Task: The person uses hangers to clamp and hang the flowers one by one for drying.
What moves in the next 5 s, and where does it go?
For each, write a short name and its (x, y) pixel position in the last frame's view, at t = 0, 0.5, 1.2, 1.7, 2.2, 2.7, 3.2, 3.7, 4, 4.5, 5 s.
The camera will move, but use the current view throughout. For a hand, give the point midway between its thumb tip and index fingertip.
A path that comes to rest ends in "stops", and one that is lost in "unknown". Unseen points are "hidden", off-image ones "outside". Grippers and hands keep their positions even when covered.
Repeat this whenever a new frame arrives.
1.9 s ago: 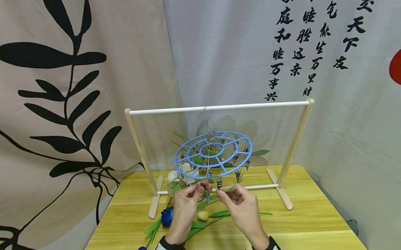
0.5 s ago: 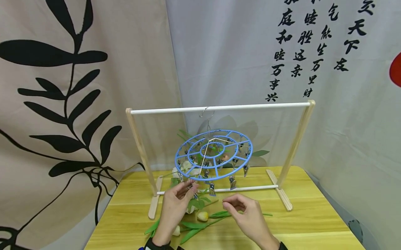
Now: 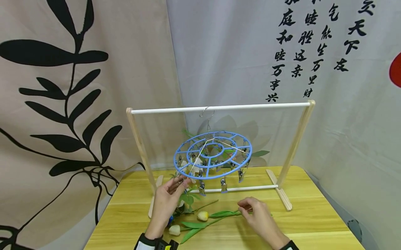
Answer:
yellow tulip: (225, 214) (225, 214) (225, 216) (226, 218) (225, 216) (220, 212) (220, 215) (219, 218) (219, 220) (221, 215) (222, 213)
left hand: (184, 179) (176, 174) (170, 170) (173, 173) (172, 182) (191, 204) (207, 215) (211, 220) (210, 223) (206, 222) (210, 222)
right hand: (235, 208) (245, 213) (246, 217) (247, 217) (248, 216) (243, 211) (238, 212) (233, 214) (232, 215) (233, 212) (235, 204)

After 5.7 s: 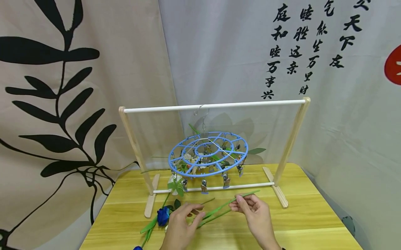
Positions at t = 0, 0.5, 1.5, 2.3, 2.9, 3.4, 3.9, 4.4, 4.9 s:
yellow tulip: (216, 210) (215, 204) (212, 201) (207, 200) (205, 198) (204, 193) (204, 195) (205, 194) (170, 182)
left hand: (204, 209) (200, 188) (208, 183) (206, 182) (203, 180) (203, 179) (205, 180) (206, 184) (201, 183)
right hand: (234, 197) (234, 192) (228, 189) (220, 189) (220, 190) (219, 188) (219, 189) (216, 191) (218, 195)

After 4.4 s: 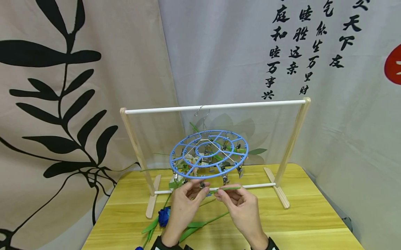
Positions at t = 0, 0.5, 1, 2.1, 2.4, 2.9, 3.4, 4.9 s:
yellow tulip: (206, 194) (172, 183) stops
left hand: (206, 185) (202, 183) (193, 182) (169, 172) (167, 170) (166, 169) (162, 169) (202, 220)
right hand: (217, 191) (219, 195) (224, 200) (217, 217) (215, 219) (213, 223) (215, 225) (220, 214)

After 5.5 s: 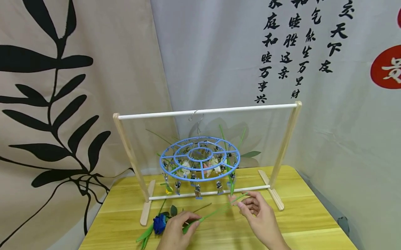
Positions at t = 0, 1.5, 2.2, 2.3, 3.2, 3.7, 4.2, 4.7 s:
white tulip: (202, 219) (199, 221) (196, 213) (196, 213) (195, 212) (193, 210) (193, 202) (192, 200)
left hand: (200, 222) (196, 210) (198, 187) (199, 187) (204, 186) (202, 187) (198, 184) (198, 183)
right hand: (236, 199) (221, 199) (218, 192) (217, 193) (215, 192) stops

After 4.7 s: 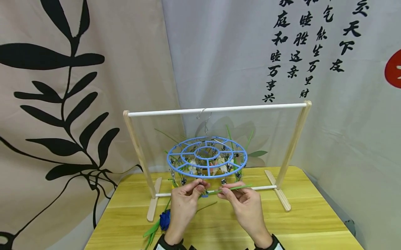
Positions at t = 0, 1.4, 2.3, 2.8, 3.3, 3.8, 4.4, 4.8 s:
white tulip: (202, 195) (186, 189) stops
blue tulip: (154, 228) (154, 228) (154, 228) (154, 228) (154, 228) (155, 224) (148, 225) (136, 227)
left hand: (204, 181) (200, 184) (183, 174) (169, 182) (155, 216) (153, 231) (145, 232) (130, 236)
right hand: (221, 189) (224, 207) (231, 221) (230, 226) (229, 228) (220, 237) (211, 239) (210, 241)

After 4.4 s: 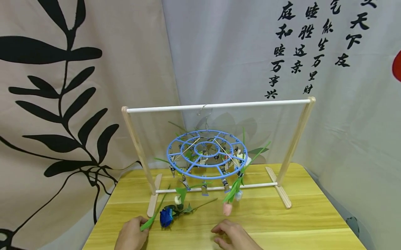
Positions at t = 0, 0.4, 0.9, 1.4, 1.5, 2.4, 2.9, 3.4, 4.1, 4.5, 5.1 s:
blue tulip: (148, 223) (136, 225) (154, 224) (173, 227) (175, 228) (206, 220) (214, 215) (218, 210) (212, 205) (207, 201) (204, 198)
left hand: (145, 229) (130, 233) (148, 228) (169, 229) (171, 229) (202, 221) (200, 204) (205, 185) (209, 182) (205, 182) (206, 180)
right hand: (211, 237) (210, 239) (209, 225) (214, 222) (217, 225) (225, 211) (228, 201) (228, 194) (220, 191) (217, 189) (214, 189)

